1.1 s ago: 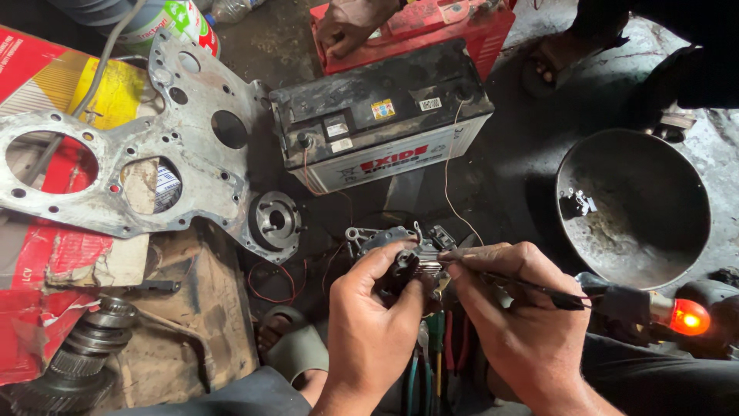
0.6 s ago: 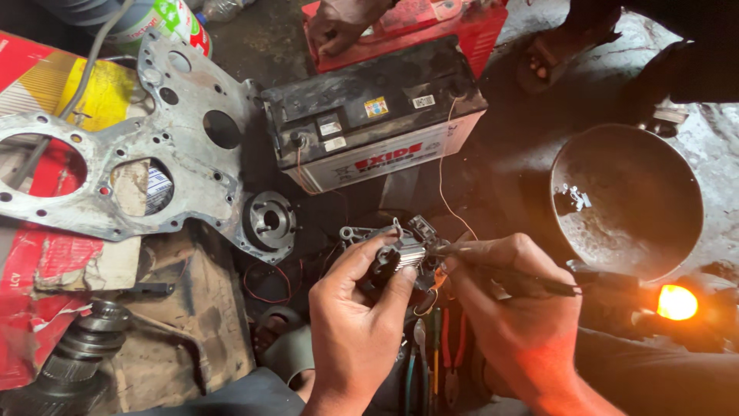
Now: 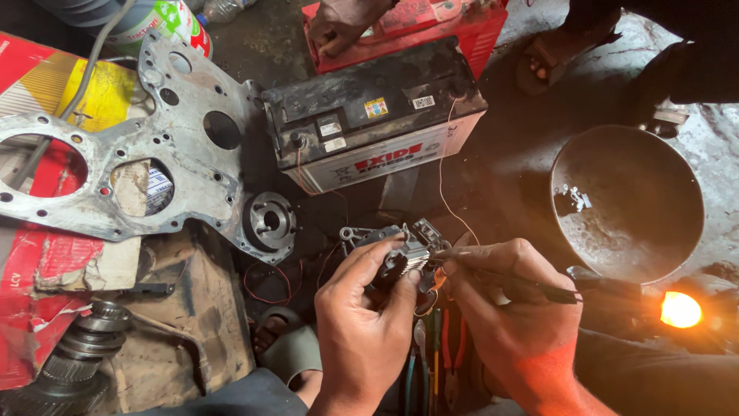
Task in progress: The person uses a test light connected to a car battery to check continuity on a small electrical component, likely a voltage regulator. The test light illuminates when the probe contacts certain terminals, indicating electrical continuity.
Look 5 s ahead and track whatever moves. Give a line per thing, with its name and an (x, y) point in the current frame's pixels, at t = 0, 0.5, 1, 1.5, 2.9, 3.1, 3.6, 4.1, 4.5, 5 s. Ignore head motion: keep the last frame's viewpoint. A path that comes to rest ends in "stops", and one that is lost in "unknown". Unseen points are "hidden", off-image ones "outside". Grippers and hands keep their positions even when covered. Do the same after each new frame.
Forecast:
test light with amber bulb and probe lead: (612, 296) (606, 277) (606, 282) (596, 305) (586, 320) (587, 315) (598, 307) (607, 309) (605, 303) (597, 313)

